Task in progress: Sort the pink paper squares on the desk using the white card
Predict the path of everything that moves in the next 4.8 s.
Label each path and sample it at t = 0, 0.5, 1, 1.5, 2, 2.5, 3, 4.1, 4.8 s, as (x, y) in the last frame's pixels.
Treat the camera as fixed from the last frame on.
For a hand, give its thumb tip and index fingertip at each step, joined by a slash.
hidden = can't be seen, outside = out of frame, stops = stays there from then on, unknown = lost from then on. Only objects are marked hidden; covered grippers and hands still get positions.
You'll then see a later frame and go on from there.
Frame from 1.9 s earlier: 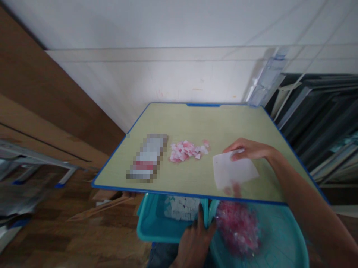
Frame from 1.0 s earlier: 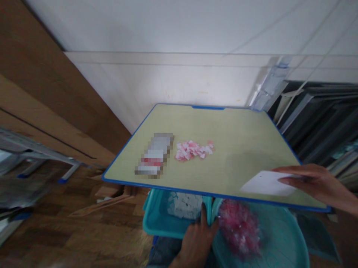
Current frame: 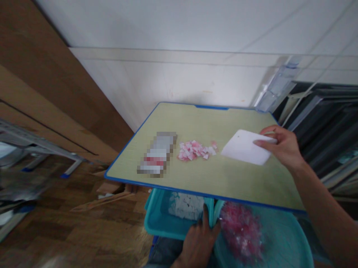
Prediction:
white plastic card: (248, 147) (239, 131) (234, 135) (236, 140) (238, 144) (240, 147) (240, 154) (241, 155) (250, 161)
small bunch of pink squares: (214, 144) (214, 144) (214, 144) (216, 155) (217, 161) (219, 167) (221, 174) (225, 177) (228, 181)
right hand: (256, 144)/(258, 137) (246, 131)/(244, 128) (242, 133)/(238, 130) (244, 137)/(240, 135) (243, 141)/(241, 138) (244, 144)/(243, 143) (244, 150)/(242, 148) (248, 152)/(244, 149) (256, 158)/(251, 156)

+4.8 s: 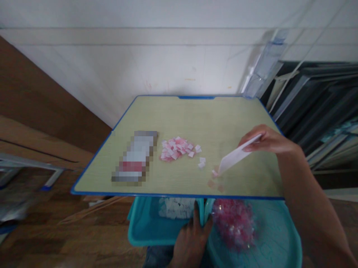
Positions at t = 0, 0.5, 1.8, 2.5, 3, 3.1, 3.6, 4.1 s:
white plastic card: (238, 155) (236, 151) (233, 147) (236, 147) (236, 150) (236, 149) (233, 149) (236, 151)
right hand: (244, 152)/(238, 149) (243, 149)/(238, 146) (240, 145)/(236, 143) (241, 146)/(238, 144) (242, 149)/(238, 147) stops

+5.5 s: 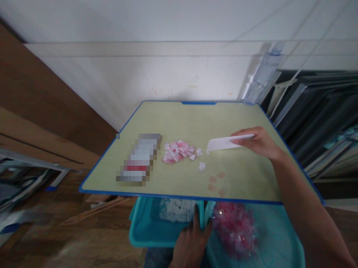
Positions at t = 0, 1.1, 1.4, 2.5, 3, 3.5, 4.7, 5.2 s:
white plastic card: (229, 142) (230, 156) (233, 161) (226, 151) (229, 156) (228, 153) (229, 155) (221, 154)
small bunch of white paper squares: (202, 166) (207, 173) (207, 174) (202, 160) stops
right hand: (234, 143)/(230, 142) (235, 156)/(229, 154) (239, 160)/(231, 159) (234, 152)/(228, 149) (233, 157)/(227, 154) (233, 155)/(226, 153) (234, 156)/(228, 154) (228, 154)/(223, 152)

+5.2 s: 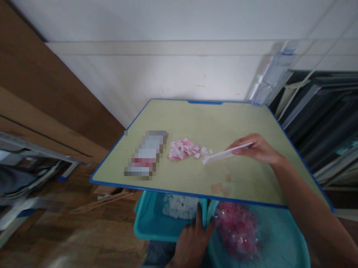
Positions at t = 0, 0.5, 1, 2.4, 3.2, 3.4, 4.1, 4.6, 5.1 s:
white plastic card: (227, 153) (217, 164) (227, 174) (251, 148) (267, 188) (270, 196) (266, 167) (230, 148) (231, 151)
small bunch of pink squares: (222, 186) (222, 186) hidden (253, 190) (262, 199) hidden hidden hidden hidden
small bunch of white paper squares: (206, 159) (206, 159) (206, 159) (206, 159) (206, 159) (206, 159) (206, 159) (206, 160) (206, 169)
left hand: (204, 232)/(214, 221) (204, 232)/(214, 220) (203, 232)/(214, 220) (201, 231)/(214, 219) (202, 230)/(214, 218) (203, 225)/(215, 215) (205, 224)/(214, 214) (204, 226)/(214, 217) (204, 229)/(214, 216)
right hand: (234, 154)/(228, 152) (226, 164)/(218, 163) (234, 172)/(238, 175) (257, 148)/(251, 141) (276, 190)/(270, 182) (286, 203)/(275, 194) (272, 170)/(272, 162) (235, 146)/(232, 143) (235, 149)/(233, 145)

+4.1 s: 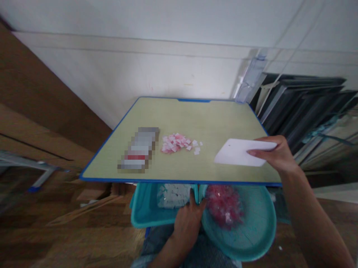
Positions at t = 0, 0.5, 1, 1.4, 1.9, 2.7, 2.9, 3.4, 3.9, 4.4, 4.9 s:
white plastic card: (245, 152) (217, 139) (218, 141) (217, 141) (220, 134) (220, 135) (221, 139) (217, 139) (218, 141) (215, 146) (215, 147)
small bunch of white paper squares: (197, 151) (196, 151) (196, 158) (196, 157) (195, 161) stops
right hand: (249, 153)/(250, 148) (220, 137)/(219, 135) (220, 139)/(219, 136) (220, 138)/(219, 136) (223, 131)/(223, 129) (224, 131)/(224, 129) (222, 135)/(223, 134) (221, 135)/(221, 131) (219, 136)/(219, 135) (217, 143)/(216, 141) (217, 144)/(216, 142)

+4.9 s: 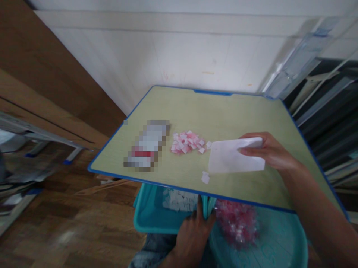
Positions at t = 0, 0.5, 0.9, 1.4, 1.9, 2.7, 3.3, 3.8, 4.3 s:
white plastic card: (237, 155) (238, 153) (241, 147) (225, 160) (227, 160) (212, 172) (237, 146) (245, 165) (244, 144)
small bunch of white paper squares: (205, 178) (205, 178) (205, 178) (198, 179) (196, 180) (186, 189) hidden hidden hidden
right hand: (240, 152)/(238, 148) (242, 149)/(242, 146) (245, 144)/(246, 139) (230, 157)/(228, 152) (230, 156)/(228, 151) (216, 169)/(215, 165) (243, 147)/(241, 143) (258, 161)/(247, 162) (251, 147)/(242, 144)

